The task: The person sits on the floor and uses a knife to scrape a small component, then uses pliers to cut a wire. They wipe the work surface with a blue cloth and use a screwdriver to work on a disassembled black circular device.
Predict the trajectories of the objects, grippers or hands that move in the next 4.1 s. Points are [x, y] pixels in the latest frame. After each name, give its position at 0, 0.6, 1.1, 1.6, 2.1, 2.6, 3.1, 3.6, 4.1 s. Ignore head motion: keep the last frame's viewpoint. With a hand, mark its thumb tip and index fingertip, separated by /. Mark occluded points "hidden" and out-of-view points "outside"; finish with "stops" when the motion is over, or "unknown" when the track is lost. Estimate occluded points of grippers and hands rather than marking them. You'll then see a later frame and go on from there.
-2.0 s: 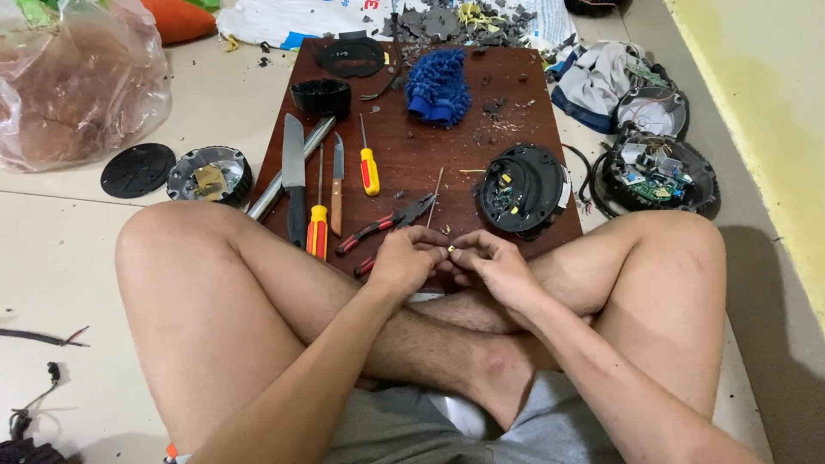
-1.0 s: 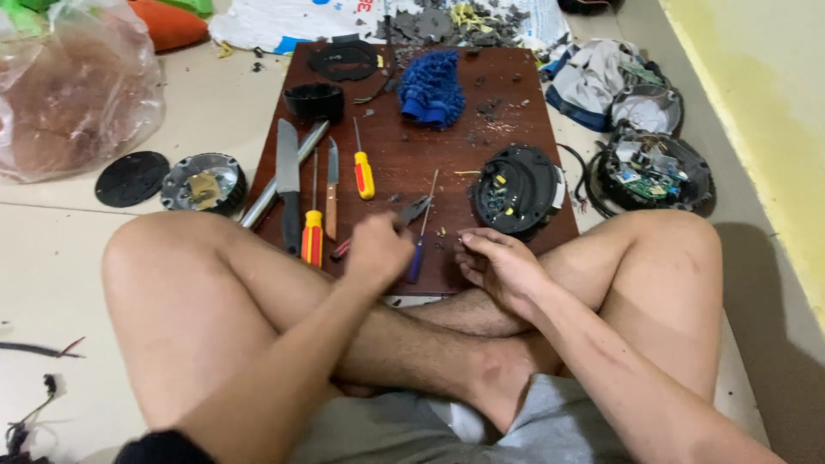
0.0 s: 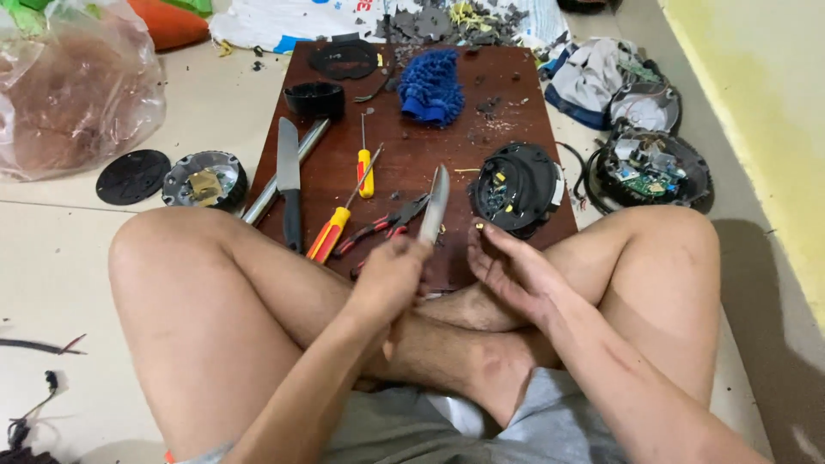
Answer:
small wooden-handled knife: [419, 258] [440, 315] [439, 309] [446, 294] [445, 318] [472, 331] [466, 335] [489, 329] [489, 335]
left hand: [427, 245]/[432, 259] [466, 267]/[473, 284] [463, 260]/[473, 284] [463, 272]/[468, 278] [471, 258]/[482, 276] [485, 259]/[485, 271] [478, 258]/[485, 278] [490, 250]/[484, 261] [486, 253]/[501, 273]

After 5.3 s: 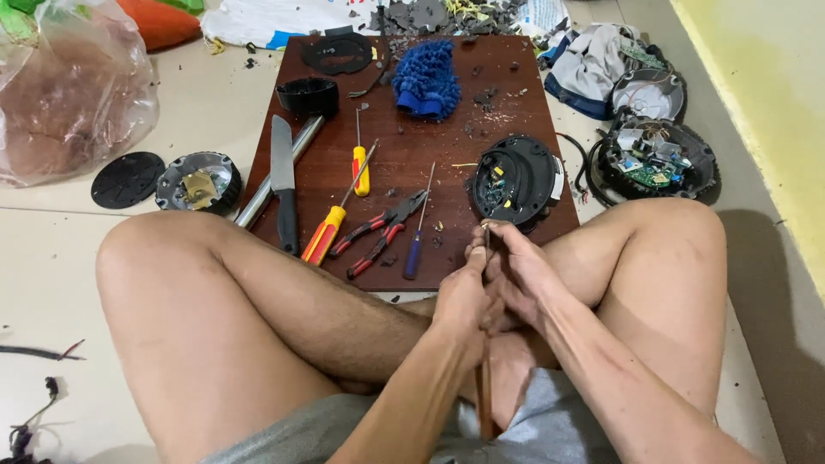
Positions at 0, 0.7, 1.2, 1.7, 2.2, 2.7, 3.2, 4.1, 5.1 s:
small wooden-handled knife: [486, 335] [432, 325] [429, 329] [441, 337] [472, 343] [477, 347] [480, 352] [412, 330] [406, 294]
tiny yellow coil component: [486, 226] [477, 228] [474, 228] [470, 232] [472, 234] [473, 234] [470, 238] [470, 230] [457, 252]
left hand: [484, 245]/[489, 272] [464, 241]/[468, 272] [460, 248]/[467, 277] [464, 253]/[460, 270] [470, 255]/[469, 278] [469, 251]/[471, 289] [465, 255]/[471, 291] [460, 234]/[456, 264] [452, 255]/[447, 247]
right hand: [487, 231]/[482, 228] [480, 231]/[475, 221] [480, 231]/[475, 222] [473, 234]/[472, 228] [473, 234]/[479, 238] [476, 232]/[483, 236] [476, 232]/[484, 241] [473, 234]/[469, 228] [459, 248]/[455, 247]

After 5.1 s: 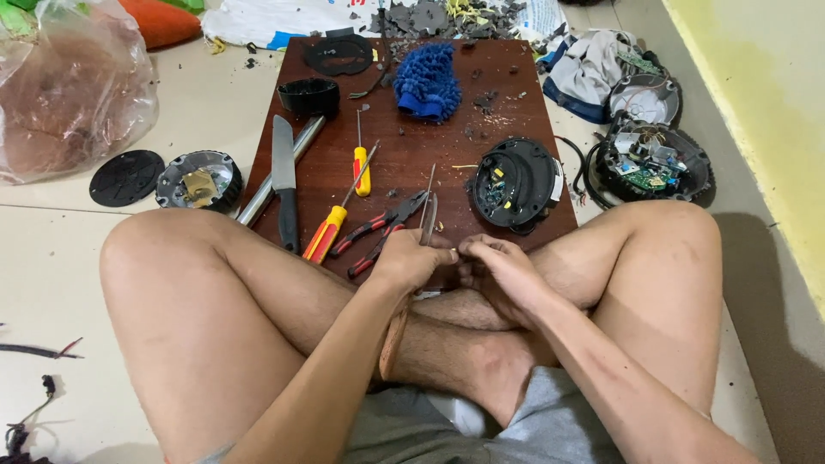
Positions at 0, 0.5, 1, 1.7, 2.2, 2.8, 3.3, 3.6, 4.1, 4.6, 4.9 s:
small wooden-handled knife: [406, 294] [406, 293] [403, 292] [402, 293] [406, 296] [407, 298] [407, 297] [414, 295] [431, 303] [427, 319] [427, 328]
tiny yellow coil component: [458, 253] [447, 253] [438, 242] [444, 240] [449, 249] [454, 260] [451, 252] [450, 250] [470, 238] stops
left hand: [453, 255]/[447, 248] [446, 255]/[440, 247] [439, 246]/[433, 245] [447, 246]/[440, 235] [447, 256]/[443, 246] [451, 265]/[449, 256] [448, 259]/[447, 250] [453, 257]/[447, 248] [439, 232]/[455, 245] [446, 251]/[455, 251] [462, 257]/[468, 266]
right hand: [460, 249]/[456, 247] [452, 252]/[448, 253] [494, 224]/[484, 226] [478, 231]/[468, 229] [454, 251]/[451, 241] [464, 260]/[459, 257] [461, 253]/[453, 249] [454, 252]/[452, 245] [471, 240]/[471, 232] [470, 237]/[463, 228] [467, 244]/[462, 230]

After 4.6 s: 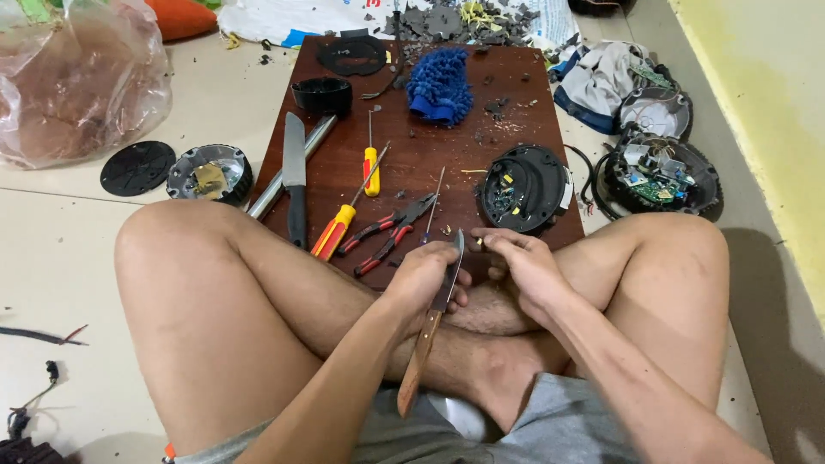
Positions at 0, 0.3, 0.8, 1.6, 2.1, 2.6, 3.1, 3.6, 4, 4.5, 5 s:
left hand: [456, 253]/[463, 253] [470, 259]/[476, 268] [471, 260]/[476, 271] [469, 260]/[476, 270] [470, 261]/[476, 270] [470, 259]/[477, 270] [470, 258]/[477, 270] [471, 258]/[478, 269] [469, 257]/[476, 268] [469, 257]/[476, 268] [464, 249]/[471, 263]

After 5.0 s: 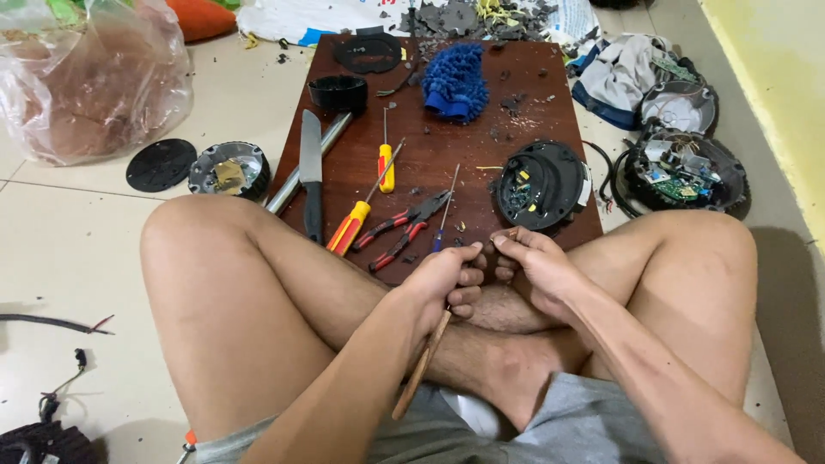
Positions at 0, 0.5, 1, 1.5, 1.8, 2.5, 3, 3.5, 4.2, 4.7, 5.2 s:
small wooden-handled knife: [440, 327] [431, 311] [448, 319] [447, 320] [450, 318] [450, 320] [448, 320] [451, 310] [452, 318] [407, 276] [419, 279]
tiny yellow coil component: [494, 240] [490, 260] [488, 244] [486, 248] [482, 249] [480, 250] [487, 252] [492, 241] [482, 252] hidden hidden
black circular device with white label: [541, 184] [541, 184] [541, 184] [541, 184] [541, 184] [541, 184] [541, 184] [541, 184] [541, 184] [553, 173] [560, 165]
left hand: [479, 247]/[486, 261] [445, 235]/[443, 242] [483, 246]/[478, 250] [484, 251]/[481, 254] [478, 248]/[473, 247] [477, 255]/[478, 245] [490, 260]/[484, 249] [475, 246]/[472, 236] [479, 251]/[475, 253] [422, 227]/[419, 228] [431, 219]/[436, 222]
right hand: [494, 238]/[493, 237] [487, 258]/[486, 257] [489, 250]/[496, 241] [483, 247]/[484, 242] [478, 250]/[477, 248] [481, 247]/[480, 246] [491, 250]/[491, 259] [501, 244]/[492, 251] [491, 253]/[482, 254] [487, 211]/[496, 197] [488, 180]/[492, 162]

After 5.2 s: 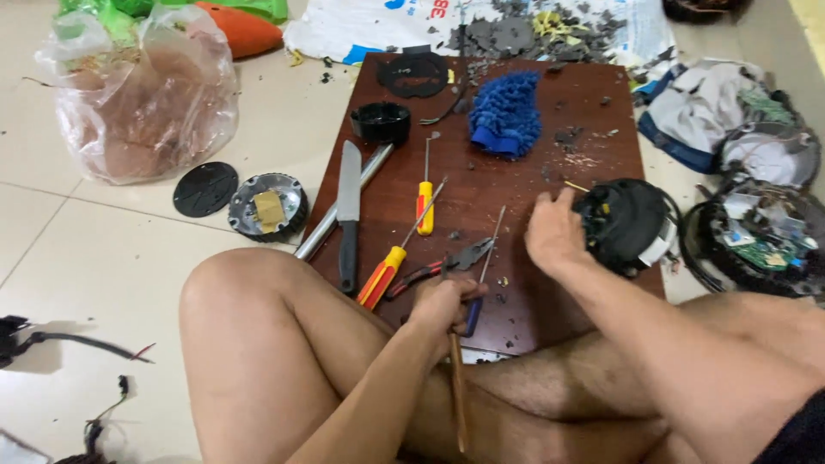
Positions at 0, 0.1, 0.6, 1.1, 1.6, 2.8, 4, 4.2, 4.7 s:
small wooden-handled knife: [455, 348] [454, 348] [458, 359] [462, 373] [464, 372] [451, 335] [461, 365] stops
tiny yellow coil component: hidden hidden hidden [519, 322] hidden hidden [509, 308] [512, 309] hidden
left hand: [473, 282]/[478, 284] [472, 284]/[476, 282] [485, 286]/[487, 288] [519, 325]/[514, 322] [519, 319]/[510, 315] [443, 280]/[443, 266] [506, 313]/[502, 299] [507, 316]/[504, 302] [503, 301]/[496, 305]
right hand: [537, 231]/[542, 209] [548, 224]/[549, 215] [513, 263]/[513, 253] [521, 329]/[514, 314] [535, 342]/[525, 312] [300, 149]/[297, 160] [516, 316]/[508, 308] [515, 317]/[509, 308] [530, 303]/[525, 297]

